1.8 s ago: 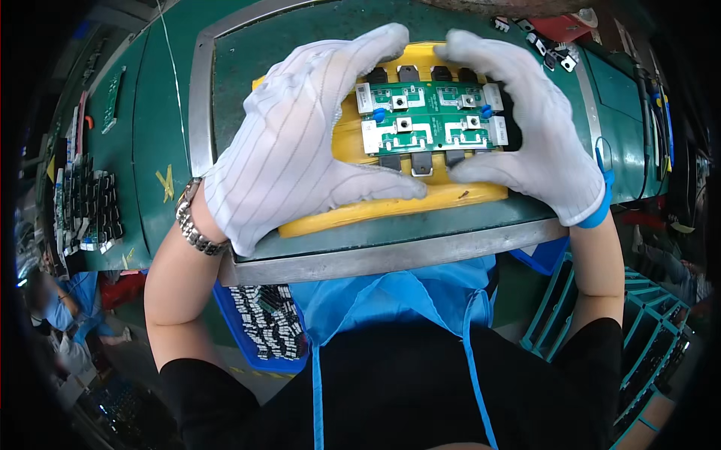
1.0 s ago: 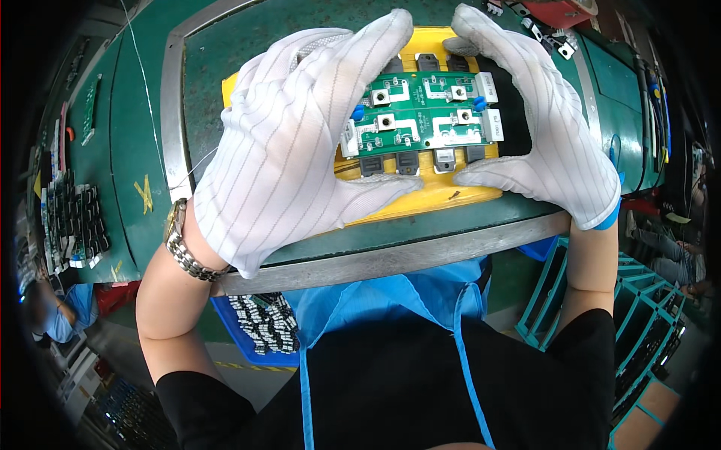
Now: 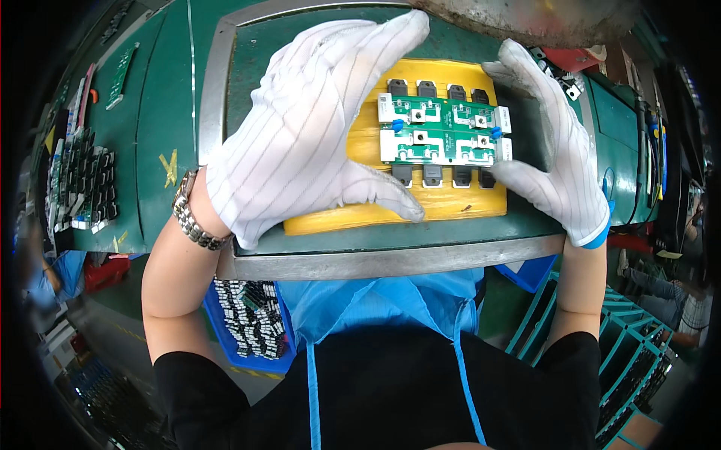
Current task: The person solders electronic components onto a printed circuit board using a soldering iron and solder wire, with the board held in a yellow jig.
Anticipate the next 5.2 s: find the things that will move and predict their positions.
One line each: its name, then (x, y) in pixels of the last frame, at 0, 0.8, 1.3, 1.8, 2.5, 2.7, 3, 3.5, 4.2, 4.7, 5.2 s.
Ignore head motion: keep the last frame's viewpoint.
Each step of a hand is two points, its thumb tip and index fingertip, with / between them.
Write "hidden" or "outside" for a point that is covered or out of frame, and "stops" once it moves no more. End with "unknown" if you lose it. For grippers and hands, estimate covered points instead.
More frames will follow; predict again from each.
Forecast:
soldering iron with black handle: hidden (677, 172) (677, 172) (638, 130) (627, 123) (633, 140) (626, 206) (577, 253) (557, 245) (547, 244) (545, 245)
thin silver solder wire: (196, 164) (314, 207) (436, 204) (223, 182) (254, 192) (256, 187) (302, 208) (332, 204) (350, 211) (358, 217) (361, 189)
left hand: (390, 185)/(415, 33) (286, 207)/(282, 198) (376, 176)/(397, 173) (209, 204)/(206, 189) (232, 198)/(231, 192) (234, 192)/(235, 186) (285, 211)/(281, 200) (313, 209)/(313, 196) (337, 221)/(332, 201) (341, 228)/(341, 209) (436, 272)/(436, 258)
right hand: (486, 176)/(506, 53) (460, 232)/(509, 124) (502, 270)/(529, 265) (648, 144)/(638, 135) (615, 123)/(626, 100) (622, 131)/(633, 118) (630, 241)/(645, 194) (578, 300)/(598, 222) (523, 274)/(559, 231) (533, 273)/(562, 229) (534, 272)/(557, 231)

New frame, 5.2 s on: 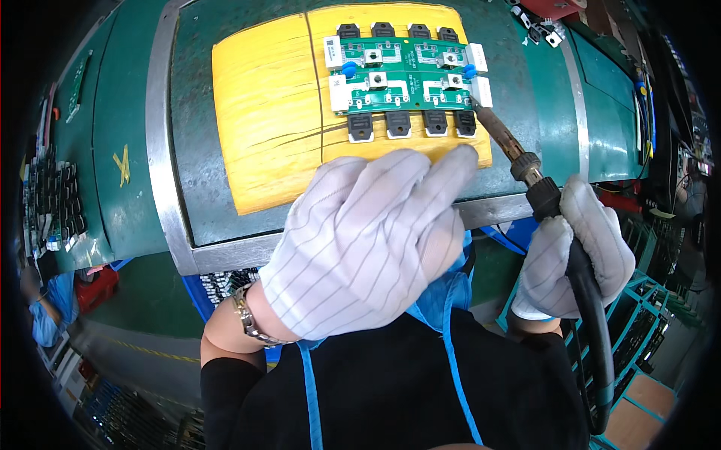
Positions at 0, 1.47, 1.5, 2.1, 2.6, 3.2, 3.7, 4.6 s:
soldering iron with black handle: (544, 197) (568, 201) (565, 200) (557, 199) (579, 222) (564, 206) (562, 206) (570, 199)
thin silver solder wire: (322, 151) (346, 144) (344, 146) (347, 148) (313, 151) (315, 159) (315, 161) (321, 153)
left hand: (418, 238)/(416, 222) (306, 156)/(312, 136) (308, 155)/(315, 136) (318, 159)/(327, 133) (294, 166)/(293, 132) (296, 168)/(301, 135) (299, 168)/(301, 135) (295, 158)/(298, 139)
right hand: (535, 230)/(555, 181) (565, 231)/(559, 179) (563, 232)/(556, 179) (523, 240)/(567, 184) (595, 244)/(594, 199) (595, 227)/(584, 192) (582, 225)/(585, 185) (607, 219)/(592, 175)

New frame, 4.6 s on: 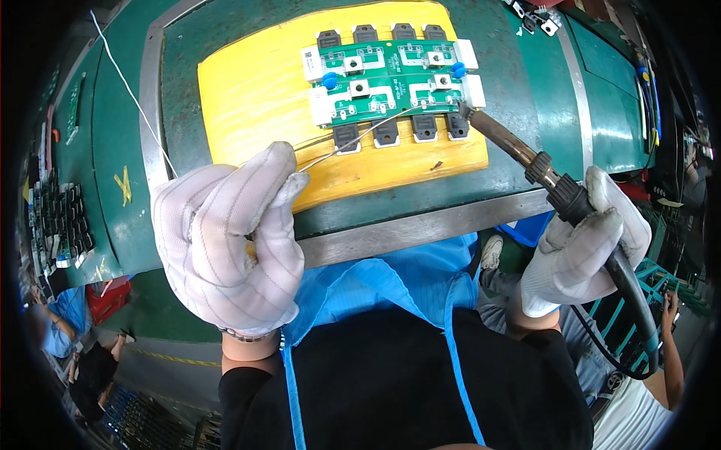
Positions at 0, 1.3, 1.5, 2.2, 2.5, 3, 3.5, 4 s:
soldering iron with black handle: (569, 199) (549, 190) (546, 187) (542, 191) (552, 195) (538, 187) (566, 197) (525, 186)
thin silver solder wire: (305, 169) (312, 163) (321, 163) (327, 159) (315, 154) (342, 152) (272, 165) (294, 161)
left hand: (281, 175)/(280, 157) (281, 172)/(288, 155) (290, 173)/(293, 153) (291, 173)/(297, 151) (282, 166)/(286, 145) (306, 169)/(313, 144) (257, 178)/(251, 144) (270, 171)/(275, 143)
right hand: (609, 220)/(593, 171) (585, 215)/(573, 172) (572, 210)/(562, 171) (560, 215)/(568, 173) (567, 217)/(569, 170) (553, 211)/(565, 166) (603, 239)/(574, 176) (547, 209)/(543, 163)

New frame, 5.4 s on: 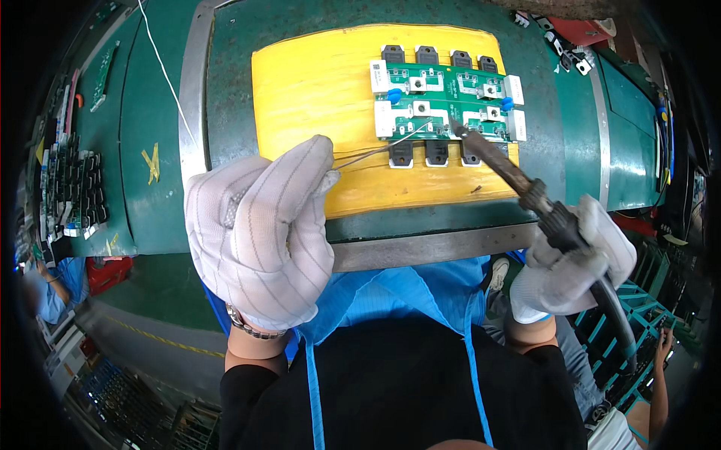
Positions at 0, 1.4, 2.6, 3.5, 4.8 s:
soldering iron with black handle: (559, 225) (530, 213) (527, 214) (528, 218) (549, 218)
thin silver solder wire: (340, 166) (347, 165) (352, 192) (367, 159) (377, 155)
left hand: (313, 173)/(323, 148) (314, 179)/(337, 152) (330, 207)/(348, 190) (329, 188)/(353, 160) (330, 183)/(363, 157)
right hand: (573, 250)/(565, 207) (546, 245)/(551, 196) (524, 281)/(544, 191) (511, 284)/(535, 195) (561, 257)/(539, 206)

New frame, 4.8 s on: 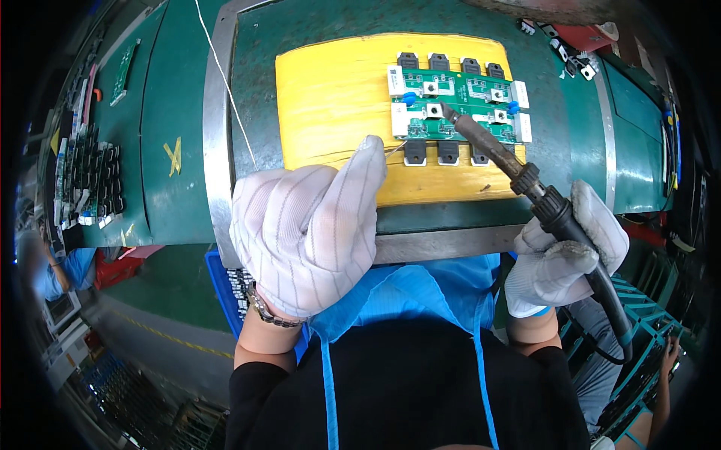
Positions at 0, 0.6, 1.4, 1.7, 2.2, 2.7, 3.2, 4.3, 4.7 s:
yellow rectangular jig: (401, 120) (401, 120) (401, 120) (401, 120) (403, 115) (423, 155) (428, 149) (442, 116) (439, 122)
green circuit board with components: (460, 106) (460, 106) (460, 106) (460, 106) (456, 99) (450, 100) (443, 96) (410, 114) (412, 118)
soldering iron with black handle: (552, 209) hidden (672, 126) (693, 169) (693, 169) (693, 169) (693, 169) (693, 169) (661, 126)
thin silver solder wire: (390, 151) (391, 157) (171, 177) (167, 148) (167, 148) (167, 148) (167, 148) (167, 148) (225, 134)
left hand: (345, 179)/(376, 152) (355, 183)/(374, 161) (241, 176)/(235, 153) (257, 143)/(259, 78) (283, 66)/(279, 39) (286, 245)/(301, 221) (339, 49)/(366, 11) (346, 213)/(328, 197) (205, 141)/(204, 106)
right hand: (564, 246)/(545, 202) (656, 125)/(675, 114) (652, 105)/(641, 90) (661, 120)/(640, 97) (496, 189)/(555, 106) (535, 111)/(543, 61) (462, 288)/(483, 222) (556, 130)/(564, 95) (667, 137)/(645, 116)

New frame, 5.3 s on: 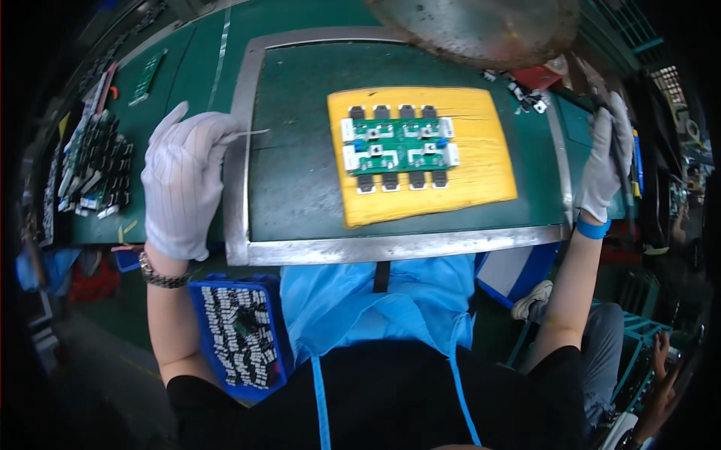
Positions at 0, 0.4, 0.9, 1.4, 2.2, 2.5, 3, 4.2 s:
soldering iron with black handle: (606, 118) (582, 177) (487, 225) (487, 148) (524, 223) (508, 221) (497, 222) (509, 220)
thin silver solder wire: (248, 133) (308, 170) (415, 238) (321, 240) (347, 183) (362, 182) (374, 184) (378, 182)
left hand: (225, 135)/(229, 122) (306, 213)/(338, 190) (389, 223)/(401, 206) (310, 246)/(306, 231) (320, 195)/(325, 177) (332, 196)/(342, 178) (342, 202)/(355, 178) (347, 199)/(361, 176)
right hand: (604, 114)/(609, 98) (581, 195)/(586, 176) (449, 272)/(446, 264) (444, 193)/(485, 144) (532, 253)/(546, 202) (503, 254)/(515, 216) (488, 260)/(499, 238) (495, 263)/(500, 232)

